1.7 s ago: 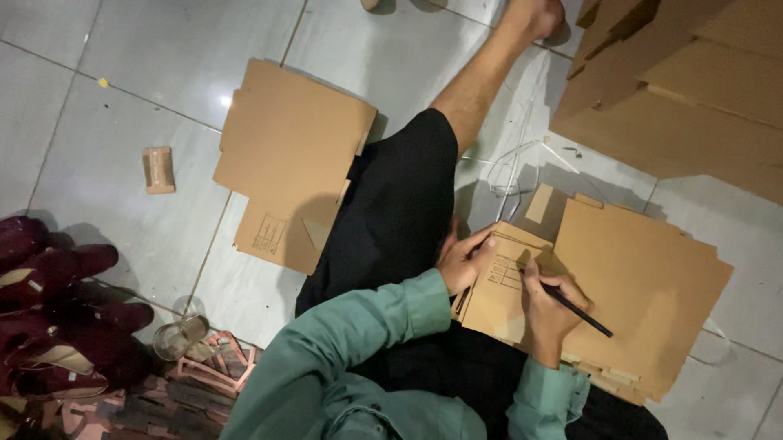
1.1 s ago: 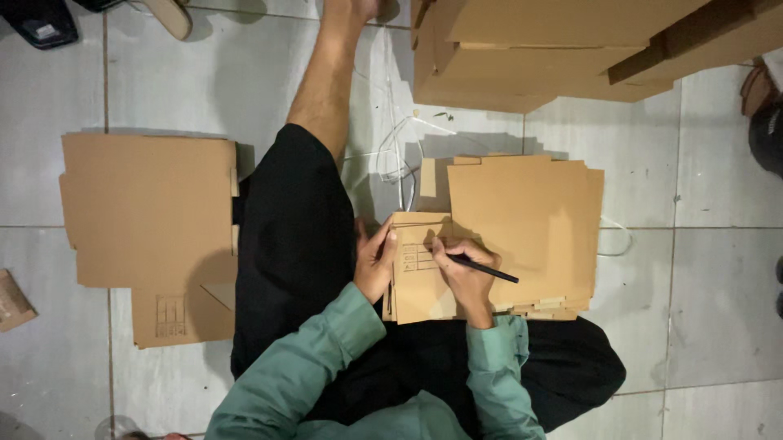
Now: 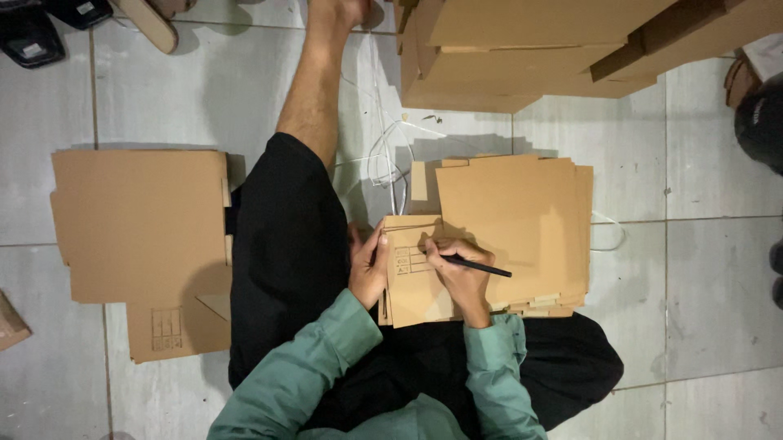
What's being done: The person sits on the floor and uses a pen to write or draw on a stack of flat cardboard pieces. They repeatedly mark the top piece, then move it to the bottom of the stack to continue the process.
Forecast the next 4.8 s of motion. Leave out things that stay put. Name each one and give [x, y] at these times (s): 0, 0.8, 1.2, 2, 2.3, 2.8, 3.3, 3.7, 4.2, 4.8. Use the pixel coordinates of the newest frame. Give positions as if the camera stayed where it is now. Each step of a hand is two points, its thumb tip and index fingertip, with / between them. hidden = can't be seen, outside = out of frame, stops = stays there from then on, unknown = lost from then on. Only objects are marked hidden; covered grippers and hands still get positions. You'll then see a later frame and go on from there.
black pen: [469, 263] [469, 266] [480, 266] [467, 269] [470, 266] [469, 266] [476, 265] [472, 266] [620, 273] [669, 290]
flat brown cardboard box blank: [495, 235] [495, 235] [495, 235] [495, 235] [495, 235] [495, 235] [495, 235] [495, 235] [505, 242] [530, 254]
left hand: [385, 240]/[386, 221] [388, 239]/[391, 222] [392, 235]/[392, 218] [387, 239]/[387, 221] [389, 238]/[390, 221] [388, 238]/[388, 221] [388, 238]/[389, 220] [389, 241]/[390, 221] [408, 247]/[392, 217] [413, 248]/[395, 225]
right hand: [427, 244]/[435, 252] [428, 256]/[435, 262] [434, 245]/[446, 255] [425, 252]/[434, 262] [428, 252]/[436, 261] [429, 251]/[439, 261] [432, 252]/[442, 261] [433, 252]/[443, 261] [595, 232]/[591, 248] [641, 252]/[638, 269]

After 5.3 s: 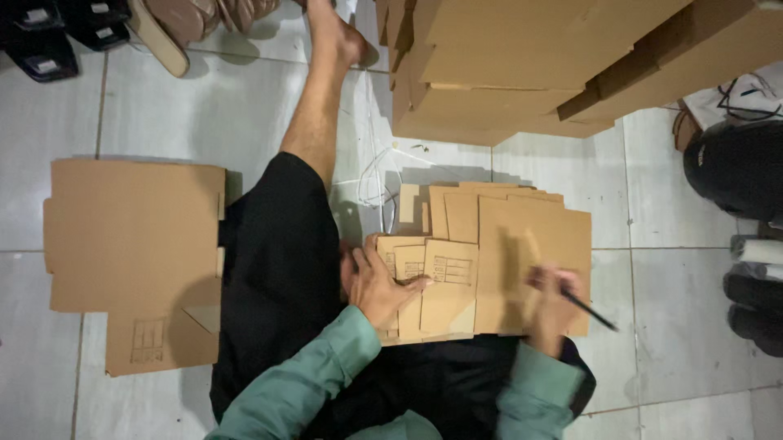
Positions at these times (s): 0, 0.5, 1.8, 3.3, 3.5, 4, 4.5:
black pen: [582, 304] [452, 282] [468, 284] [469, 288] [462, 295] [471, 287] [504, 288]
flat brown cardboard box blank: [521, 268] [547, 262] stops
left hand: [428, 285]/[375, 235] [406, 276]/[378, 230] [390, 260]/[381, 241] stops
right hand: [549, 268]/[546, 277] [417, 265]/[418, 270] [432, 265]/[440, 273] [433, 271]/[441, 281] [424, 276]/[435, 286] [440, 272]/[448, 282] [462, 267]/[470, 279]

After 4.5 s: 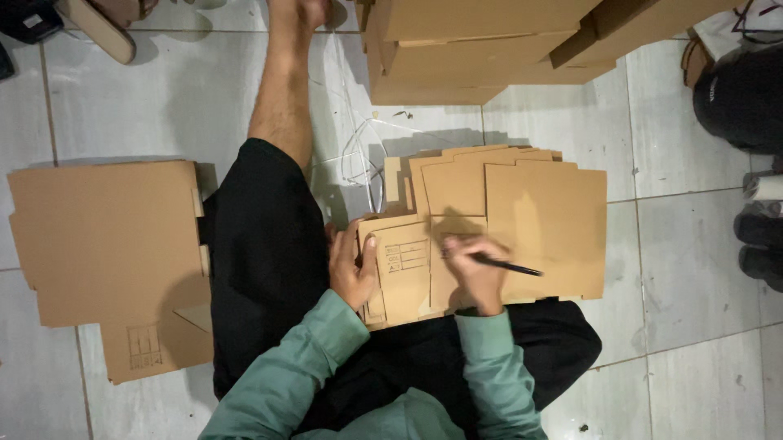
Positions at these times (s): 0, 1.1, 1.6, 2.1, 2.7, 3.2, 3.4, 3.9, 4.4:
black pen: [495, 262] [452, 260] [458, 260] [456, 262] [493, 261] [454, 257] [448, 255] [443, 253] [450, 251]
flat brown cardboard box blank: [459, 198] [459, 198] [459, 198] [459, 198] [464, 200] [492, 198] stops
left hand: [371, 240]/[362, 219] [372, 241]/[363, 220] [373, 242]/[364, 222] [373, 242]/[363, 221] [377, 255]/[370, 218] [415, 269]/[359, 224] stops
right hand: [450, 243]/[460, 255] [416, 252]/[425, 258] [416, 251]/[428, 258] [418, 252]/[426, 258] [454, 244]/[463, 258] [413, 245]/[421, 252] [406, 237]/[413, 245] stops

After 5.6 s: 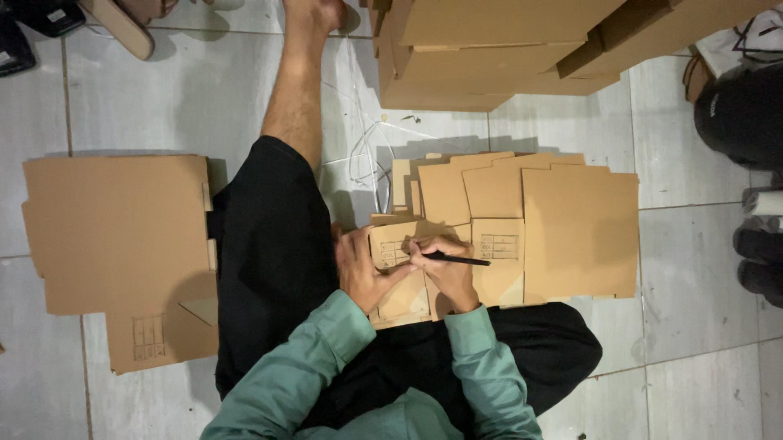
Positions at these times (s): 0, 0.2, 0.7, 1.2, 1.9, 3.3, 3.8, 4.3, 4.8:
black pen: [448, 257] [451, 256] [452, 256] [453, 255] [487, 268] [473, 258] [464, 255] [466, 254] [477, 254]
flat brown cardboard box blank: [444, 199] [444, 199] [444, 199] [444, 199] [455, 200] [506, 204] stops
left hand: [414, 270]/[373, 226] [415, 271]/[373, 226] [414, 270]/[373, 227] [413, 269]/[374, 225] [379, 255]/[380, 232] [413, 259]/[381, 225] [385, 248]/[380, 227] stops
right hand: [411, 248]/[420, 256] [411, 248]/[420, 255] [414, 248]/[424, 254] [415, 245]/[424, 253] [448, 250]/[458, 265] [430, 241]/[437, 248] [429, 238]/[437, 248] [432, 237]/[439, 245] [436, 237]/[443, 248]

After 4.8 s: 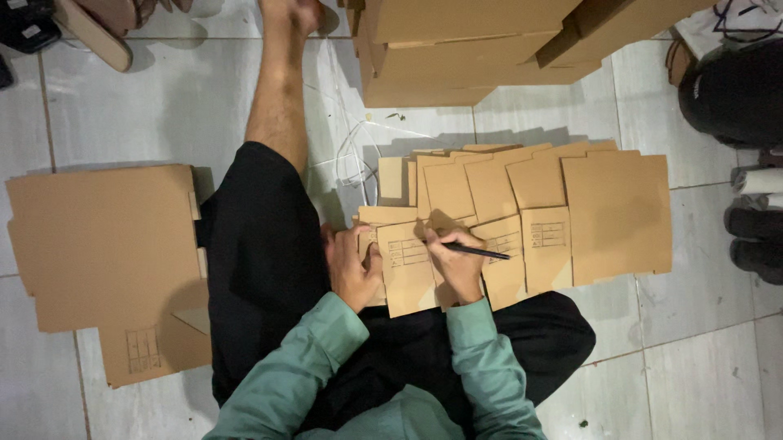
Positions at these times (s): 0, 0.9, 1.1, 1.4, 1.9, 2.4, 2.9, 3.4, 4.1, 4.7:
black pen: [467, 249] [455, 253] [457, 255] [456, 255] [459, 255] [485, 255] [436, 247] stops
flat brown cardboard box blank: [449, 198] [449, 198] [449, 198] [449, 198] [449, 198] [455, 198] [478, 202] stops
left hand: [376, 248]/[367, 229] [376, 248]/[368, 229] [376, 249]/[368, 228] [375, 249]/[368, 230] [378, 254]/[370, 230] [387, 250]/[365, 225] [411, 263]/[356, 212] [405, 265]/[360, 217] stops
right hand: [427, 234]/[434, 245] [420, 246]/[429, 255] [421, 245]/[431, 254] [420, 246]/[430, 254] [423, 246]/[433, 253] [443, 240]/[453, 253] [402, 233]/[410, 242] [399, 232]/[406, 239] [400, 231]/[408, 237] [398, 240]/[406, 247]

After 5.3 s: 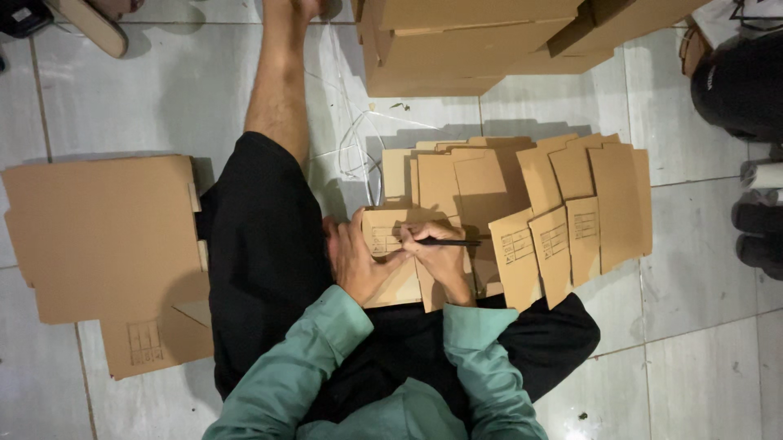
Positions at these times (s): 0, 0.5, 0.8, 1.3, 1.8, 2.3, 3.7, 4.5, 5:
black pen: [440, 242] [440, 242] [445, 240] [438, 241] [615, 383] [595, 230] hidden [484, 231] [474, 240]
flat brown cardboard box blank: [614, 209] [614, 209] [614, 209] [614, 209] [614, 209] [604, 193] [599, 287] [101, 260] [76, 259]
flat brown cardboard box blank: [573, 180] [573, 180] [573, 180] [573, 180] [573, 180] [600, 161] hidden hidden hidden
flat brown cardboard box blank: [541, 187] [541, 187] [541, 187] [541, 187] [541, 187] [529, 173] hidden hidden hidden
flat brown cardboard box blank: [482, 196] [482, 196] [482, 196] [482, 196] [482, 196] [483, 176] hidden hidden hidden
left hand: [408, 257]/[363, 208] [407, 256]/[361, 207] [407, 256]/[362, 207] [406, 256]/[361, 207] [403, 250]/[365, 211] [398, 241]/[368, 210] [415, 293]/[391, 251] [145, 337]/[160, 335] [256, 275]/[221, 266]
right hand: [401, 235]/[408, 241] [403, 233]/[414, 241] [405, 234]/[413, 241] [404, 230]/[412, 239] [627, 269]/[640, 276] [588, 236]/[587, 232] [620, 251]/[642, 224] [499, 212]/[440, 217] [435, 233]/[434, 225]

